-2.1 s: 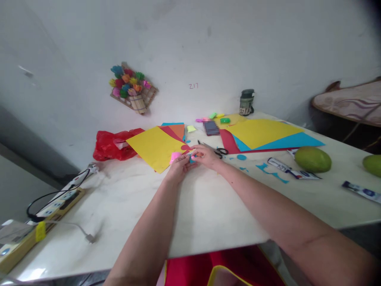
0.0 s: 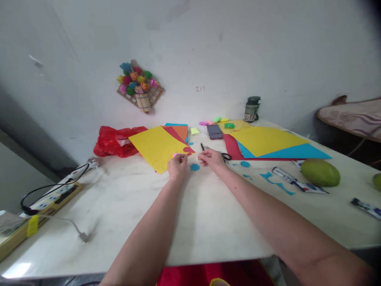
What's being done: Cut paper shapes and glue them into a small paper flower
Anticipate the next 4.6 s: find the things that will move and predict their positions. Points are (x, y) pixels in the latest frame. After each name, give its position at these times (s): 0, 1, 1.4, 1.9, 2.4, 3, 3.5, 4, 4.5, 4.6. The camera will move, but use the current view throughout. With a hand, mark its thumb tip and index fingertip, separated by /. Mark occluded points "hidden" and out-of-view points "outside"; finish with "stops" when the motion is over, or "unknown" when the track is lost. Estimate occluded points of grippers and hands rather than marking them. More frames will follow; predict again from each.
left hand: (186, 156)/(186, 158) (189, 155)/(188, 157) (188, 154)/(187, 157) (190, 155)/(189, 158) (188, 155)/(188, 157) (184, 154)/(185, 156) (184, 154)/(185, 157) (195, 155)/(195, 153) (199, 158)/(197, 158) (199, 157)/(198, 156)
right hand: (198, 155)/(201, 155) (199, 153)/(199, 154) (196, 156)/(199, 158) (200, 150)/(200, 158) (197, 154)/(198, 157) (200, 152)/(201, 160) (196, 156)/(200, 157) (202, 147)/(199, 159) (198, 150)/(197, 160) (197, 150)/(197, 159)

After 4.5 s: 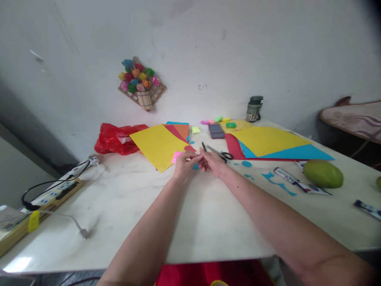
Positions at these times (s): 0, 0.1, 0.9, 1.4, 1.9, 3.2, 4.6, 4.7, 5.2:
white hot glue gun: (87, 164) (87, 164) (87, 164) (87, 164) (87, 164) (87, 164) (90, 164) (88, 163) (118, 153)
left hand: (201, 157)/(199, 158) (201, 156)/(200, 155) (180, 153)/(179, 152) (179, 154)/(179, 152) (173, 151)/(173, 152) (24, 192)/(18, 192) (88, 174)/(84, 173) (87, 174)/(80, 171) (110, 164)/(107, 157)
right hand: (200, 149)/(199, 160) (199, 149)/(199, 158) (201, 161)/(198, 161) (202, 161)/(198, 160) (197, 158)/(201, 161) (93, 166)/(92, 168) (94, 164)/(96, 167) (91, 163)/(92, 167) (116, 148)/(116, 153)

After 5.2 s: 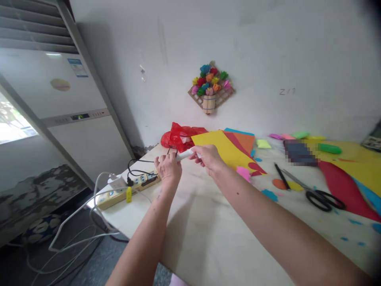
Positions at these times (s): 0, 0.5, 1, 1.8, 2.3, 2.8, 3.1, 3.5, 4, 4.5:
blue paper flower cutout: (270, 195) (270, 195) (270, 195) (270, 195) (270, 195) (270, 195) (270, 195) (273, 193) (281, 185) (283, 186)
white hot glue gun: (189, 153) (203, 157) (231, 138) (344, 145) (361, 151) (345, 170) (337, 177) (344, 179) (321, 175) (316, 173)
left hand: (179, 160)/(178, 153) (187, 162)/(181, 149) (225, 158)/(219, 144) (295, 180)/(275, 157) (273, 229)/(255, 216) (271, 195)/(260, 192) (268, 186)/(263, 186) (274, 194)/(264, 190) (284, 184)/(270, 180) (288, 190)/(283, 188)
right hand: (193, 149)/(192, 153) (212, 153)/(211, 155) (242, 143)/(242, 149) (302, 149)/(297, 150) (339, 166)/(352, 178) (323, 186)/(329, 185) (324, 196)/(324, 193) (327, 194)/(329, 198) (299, 187)/(297, 181) (290, 185)/(290, 178)

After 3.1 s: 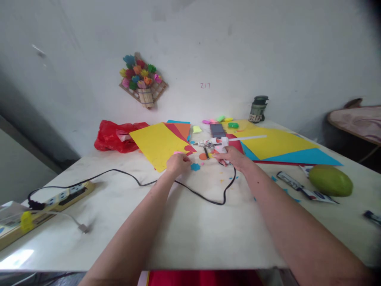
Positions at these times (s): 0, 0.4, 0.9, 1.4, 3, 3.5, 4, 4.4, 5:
blue paper flower cutout: (195, 167) (196, 167) (195, 158) (195, 159) (189, 157) stops
white hot glue gun: (217, 143) (220, 143) (211, 144) (209, 144) (215, 151) stops
left hand: (192, 162)/(189, 163) (197, 167)/(191, 167) (196, 157)/(189, 157) (197, 161)/(197, 160) (188, 159)/(188, 159) stops
right hand: (214, 158)/(216, 156) (216, 156)/(219, 158) (202, 156)/(204, 153) (199, 156)/(201, 152) (210, 160)/(212, 165) stops

